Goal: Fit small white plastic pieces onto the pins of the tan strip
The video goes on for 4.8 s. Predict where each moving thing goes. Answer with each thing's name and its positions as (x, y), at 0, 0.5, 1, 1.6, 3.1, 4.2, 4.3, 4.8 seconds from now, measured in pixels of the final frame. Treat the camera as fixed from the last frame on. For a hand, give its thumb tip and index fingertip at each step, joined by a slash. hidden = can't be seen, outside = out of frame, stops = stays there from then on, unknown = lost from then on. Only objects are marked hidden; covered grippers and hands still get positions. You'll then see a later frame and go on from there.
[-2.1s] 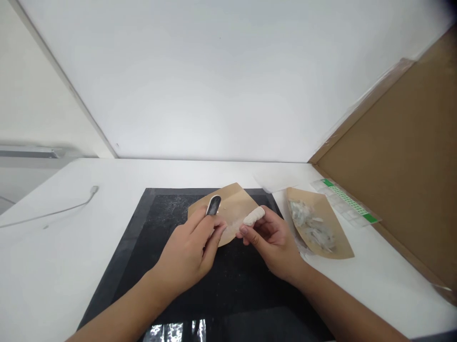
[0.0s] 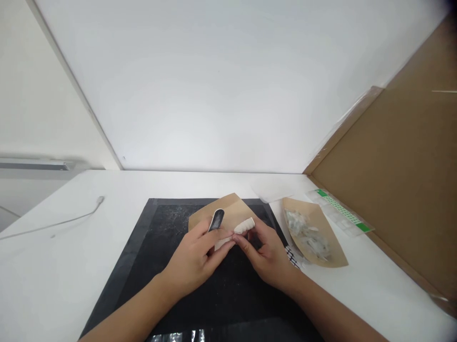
black nail file with white edge: (216, 222) (213, 219) (221, 217) (227, 231) (228, 229) (226, 229) stops
translucent plastic nail tip: (231, 237) (232, 240) (230, 234) (233, 233) (233, 230) (232, 223) (228, 231) (225, 236)
left hand: (228, 243)/(233, 235) (227, 238)/(232, 241) (225, 237)/(233, 230) (231, 237)/(240, 231) (224, 239)/(232, 250) (223, 239)/(225, 254) stops
right hand: (236, 235)/(238, 237) (235, 238)/(238, 238) (236, 234)/(236, 238) (241, 232)/(241, 238) (239, 227)/(242, 239) (238, 223)/(241, 235) (237, 224)/(240, 236) (236, 229)/(238, 242)

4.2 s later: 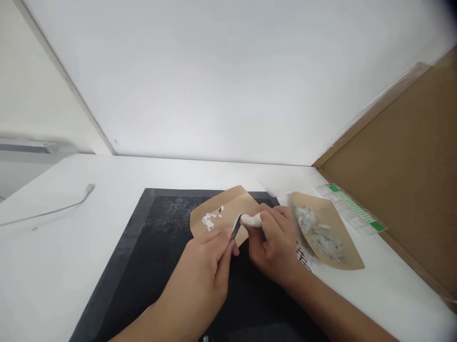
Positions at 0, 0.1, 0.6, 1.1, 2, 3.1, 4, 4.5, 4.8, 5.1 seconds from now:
black nail file with white edge: (235, 230) (233, 231) (233, 229) (231, 226) (227, 224) stops
translucent plastic nail tip: (241, 223) (237, 232) (234, 238) (247, 218) hidden hidden hidden hidden hidden hidden
left hand: (232, 242)/(235, 260) (232, 243)/(235, 261) (232, 241)/(233, 259) (234, 237)/(233, 252) (233, 232)/(234, 236) (228, 232)/(230, 238) stops
right hand: (248, 223)/(253, 238) (248, 224)/(252, 238) (246, 230)/(249, 246) (253, 216)/(256, 224) (313, 198)/(326, 207) (318, 205)/(327, 220) (314, 213)/(319, 220) (311, 233)/(315, 221) (313, 224)/(319, 223) (315, 212)/(325, 221)

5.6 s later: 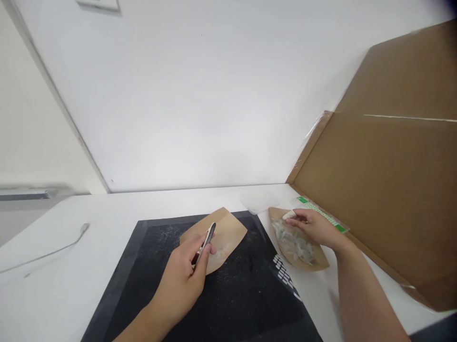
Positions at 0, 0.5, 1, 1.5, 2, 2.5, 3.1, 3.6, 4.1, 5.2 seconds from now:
translucent plastic nail tip: hidden hidden hidden hidden hidden hidden (294, 229) (232, 226) (224, 244) (220, 245)
left hand: (212, 245)/(214, 253) (212, 246)/(212, 257) (211, 245)/(213, 254) (210, 244)/(213, 253) (209, 244)/(212, 254) (209, 244)/(212, 253) (210, 244)/(212, 255) (211, 243)/(214, 256) (215, 246)/(219, 258) (219, 249)/(221, 269)
right hand: (285, 218)/(295, 225) (287, 214)/(298, 225) (300, 244)/(305, 237) (300, 247)/(300, 243) (296, 235)/(306, 237) (292, 234)/(302, 237) (292, 230)/(301, 235) (235, 224)/(244, 236) (226, 244)/(221, 241) (227, 244)/(233, 256)

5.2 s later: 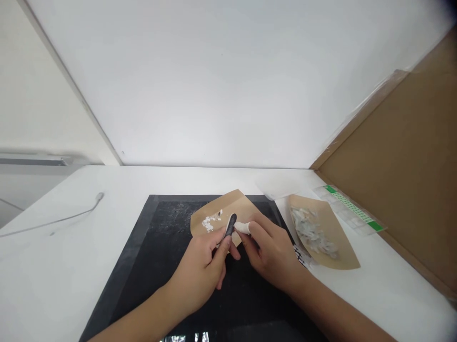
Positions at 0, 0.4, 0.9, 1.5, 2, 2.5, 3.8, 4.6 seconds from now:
black nail file with white edge: (228, 230) (230, 230) (229, 232) (229, 230) (227, 225) (224, 223) (217, 218) (220, 223)
translucent plastic nail tip: (236, 231) (235, 233) (233, 239) (234, 230) (233, 224) (230, 224) (228, 226) (231, 230)
left hand: (234, 236)/(235, 256) (235, 237)/(235, 257) (234, 235)/(234, 262) (228, 237)/(226, 264) (225, 235)/(222, 261) (224, 232)/(219, 259) (224, 223)/(228, 235) (233, 233)/(231, 234)
right hand: (243, 231)/(250, 245) (242, 234)/(248, 247) (243, 232)/(244, 248) (244, 226)/(246, 243) (243, 226)/(247, 244) (240, 222)/(244, 239) (230, 226)/(237, 229) (230, 231)/(238, 234)

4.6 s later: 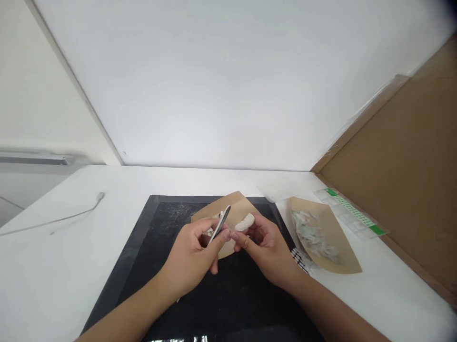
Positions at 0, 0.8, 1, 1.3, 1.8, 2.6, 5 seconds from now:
black nail file with white edge: (220, 224) (220, 224) (224, 230) (227, 233) (228, 231) (226, 229) (220, 223)
left hand: (234, 235)/(231, 236) (231, 230)/(228, 251) (233, 233)/(225, 259) (233, 235)/(228, 260) (233, 238)/(240, 252) (232, 235)/(237, 257) (227, 231)/(233, 222)
right hand: (231, 233)/(238, 236) (233, 237)/(232, 232) (233, 235)/(236, 241) (242, 232)/(240, 239) (243, 232)/(246, 248) (241, 229)/(244, 242) (315, 204)/(320, 212)

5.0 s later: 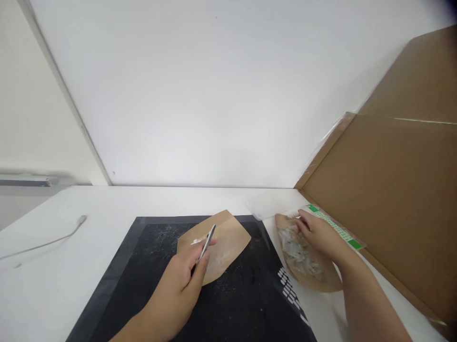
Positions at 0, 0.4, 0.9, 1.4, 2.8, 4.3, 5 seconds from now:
right hand: (297, 220)/(302, 228) (288, 226)/(302, 230) (292, 269)/(287, 237) (289, 242)/(292, 239) (295, 221)/(303, 224) (292, 219)/(299, 229) (289, 249)/(284, 237)

